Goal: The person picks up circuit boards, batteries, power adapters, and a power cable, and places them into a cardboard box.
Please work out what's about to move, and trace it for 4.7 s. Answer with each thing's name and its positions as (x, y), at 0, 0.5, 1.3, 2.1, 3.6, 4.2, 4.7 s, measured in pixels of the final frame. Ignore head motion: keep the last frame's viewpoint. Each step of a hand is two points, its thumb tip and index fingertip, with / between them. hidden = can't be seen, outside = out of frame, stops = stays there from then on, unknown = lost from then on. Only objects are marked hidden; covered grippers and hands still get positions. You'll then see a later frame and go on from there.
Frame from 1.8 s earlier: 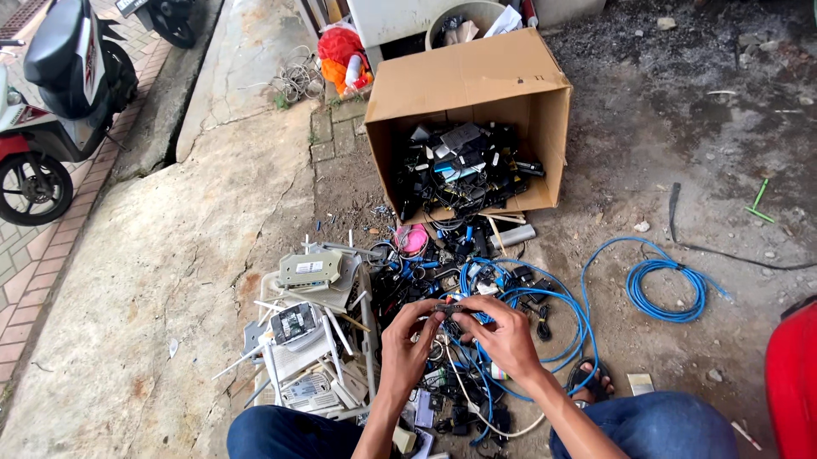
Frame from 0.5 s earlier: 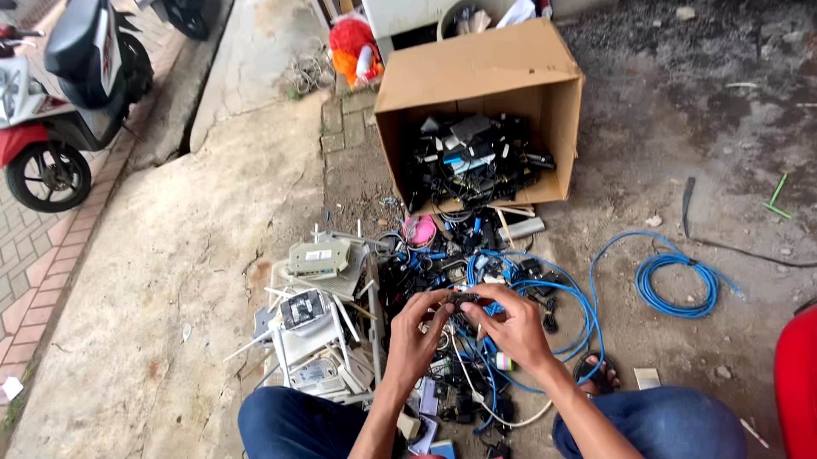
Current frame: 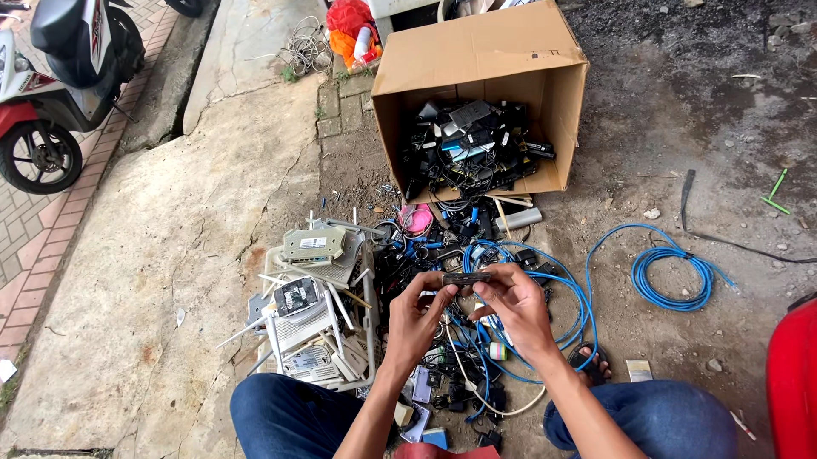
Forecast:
small dark phone circuit board: (466, 278) (464, 286) (439, 283) (434, 277) hidden hidden hidden
left hand: (452, 285)/(450, 277) (455, 288)/(453, 280) (440, 287)/(430, 261) (417, 280)/(414, 286) (377, 311)/(385, 313) (413, 384)/(409, 368) (397, 382)/(390, 374)
right hand: (476, 286)/(480, 277) (464, 295)/(465, 283) (465, 292)/(455, 276) (449, 285)/(448, 281) (446, 183)/(441, 180) (420, 337)/(417, 336) (413, 341)/(419, 334)

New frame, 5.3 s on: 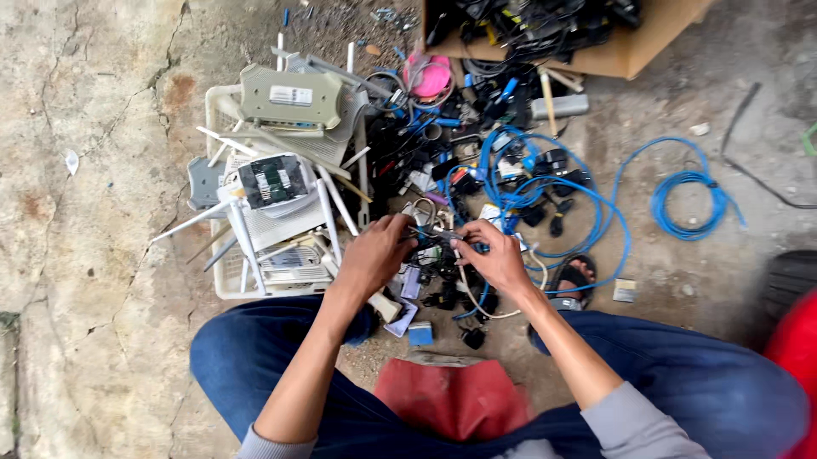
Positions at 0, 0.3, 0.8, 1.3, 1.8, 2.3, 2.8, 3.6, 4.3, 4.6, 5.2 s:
small gray phone battery: (438, 236) (518, 249) (542, 237) (550, 240) (573, 247) (568, 250) (556, 242) (591, 244) (575, 232) (573, 226) (550, 236)
left hand: (415, 244)/(412, 226) (505, 258)/(501, 246) (542, 260)/(527, 245) (547, 258)/(537, 244) (586, 267)/(584, 256) (580, 271)/(580, 259) (573, 268)/(563, 248) (605, 273)/(599, 257) (585, 241)/(579, 222) (588, 255)/(575, 222) (585, 270)/(568, 238)
right hand: (454, 244)/(460, 235) (530, 262)/(537, 248) (566, 256)/(567, 242) (577, 262)/(580, 247) (567, 257)/(569, 245) (567, 268)/(574, 250) (571, 261)/(574, 245) (582, 255)/(591, 238) (588, 227)/(587, 232) (584, 222)/(577, 227) (551, 231)/(535, 230)

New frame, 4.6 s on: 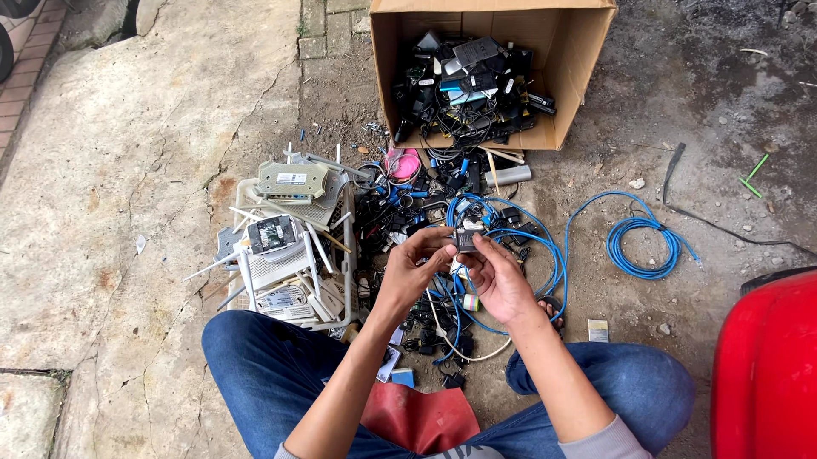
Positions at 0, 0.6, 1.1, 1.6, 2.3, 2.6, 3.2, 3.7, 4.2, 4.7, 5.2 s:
small gray phone battery: (468, 240) (456, 251) (450, 234) (428, 177) hidden hidden hidden hidden hidden hidden hidden
left hand: (457, 248)/(453, 229) (451, 256)/(446, 240) (399, 256)/(398, 246) (373, 238)/(376, 235) unknown
right hand: (479, 238)/(475, 242) (465, 251)/(455, 252) (455, 240)/(452, 241) (431, 180)/(434, 185) unknown

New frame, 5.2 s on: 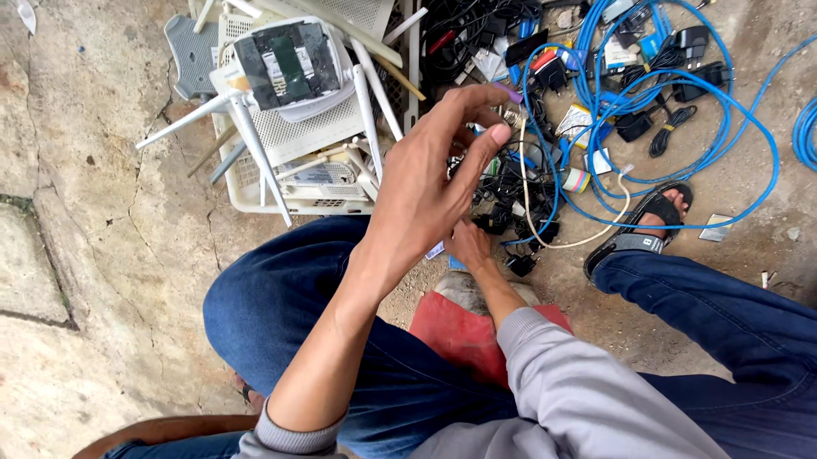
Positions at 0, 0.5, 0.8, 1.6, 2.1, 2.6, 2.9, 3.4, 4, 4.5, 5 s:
black power adapter with bundled cord: hidden hidden hidden hidden hidden hidden hidden hidden hidden (507, 187) (580, 221)
small black plug charger: hidden hidden (450, 229) (472, 248) stops
left hand: (504, 130)/(510, 102) (503, 128)/(510, 101) (517, 133)/(518, 107) (424, 194)/(417, 177) (374, 188)/(374, 154) (387, 167)/(382, 141) (401, 192)/(392, 165) (360, 189)/(354, 162) (342, 167)/(339, 147) (356, 161)/(354, 139) (440, 179)/(436, 156)
right hand: (449, 232)/(456, 234) (442, 240)/(446, 232) (453, 226)/(457, 217) (493, 223)/(498, 216) (467, 185)/(450, 170) (516, 200)/(519, 200) (584, 230)/(580, 224) (500, 214)/(498, 206) (499, 190)/(516, 165) (495, 196)/(512, 180) (562, 240)/(577, 210)

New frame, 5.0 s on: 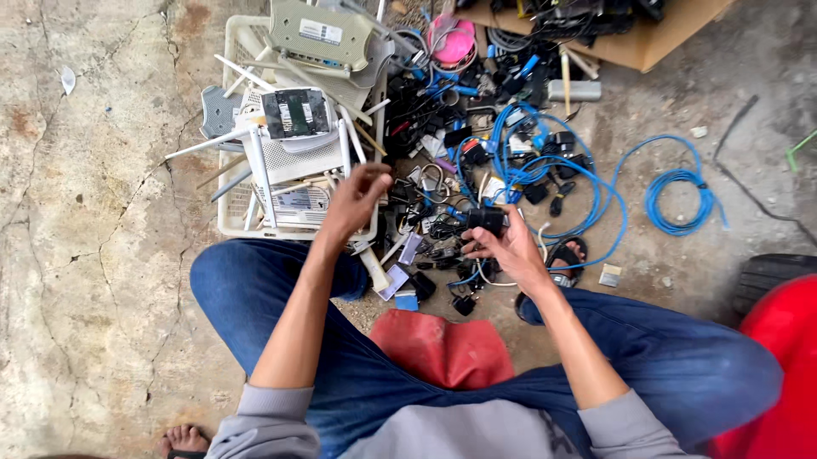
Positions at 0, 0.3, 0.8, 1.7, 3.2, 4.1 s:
black power adapter with bundled cord: (486, 221) (542, 206) (609, 173) (625, 183) (637, 194) (639, 197)
left hand: (391, 177)/(389, 170) (473, 220)/(489, 223) (515, 179)/(524, 176) (564, 219)/(576, 196) (657, 191)/(668, 154) (644, 181)/(646, 152)
right hand: (475, 232)/(485, 216) (546, 221)/(545, 208) (632, 180)/(624, 175) (624, 181)/(602, 171) (646, 182)/(618, 165) (664, 187)/(629, 163)

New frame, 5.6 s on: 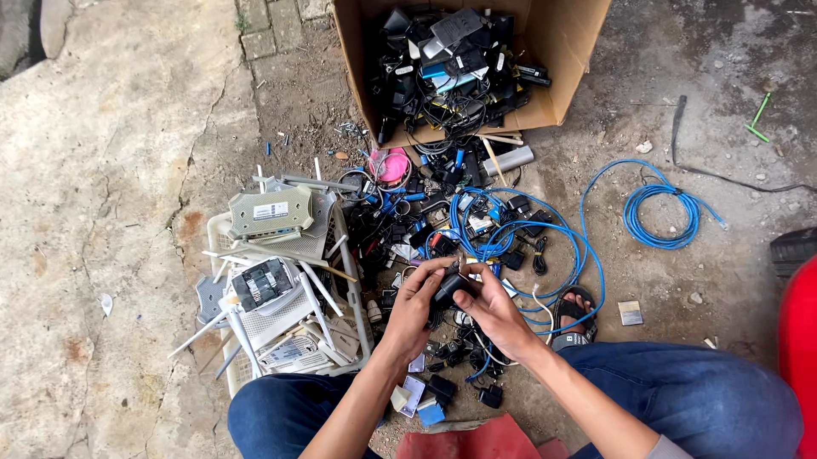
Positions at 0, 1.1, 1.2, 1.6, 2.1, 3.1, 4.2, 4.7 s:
black battery with white label: hidden hidden hidden hidden hidden hidden (495, 262) (509, 277)
left hand: (438, 271)/(451, 259) (356, 269)/(357, 260) (356, 267)/(359, 257) (381, 276)/(391, 268) (426, 309)/(434, 304) (419, 303)/(425, 299) (492, 277)/(485, 252) (491, 282)/(487, 254)

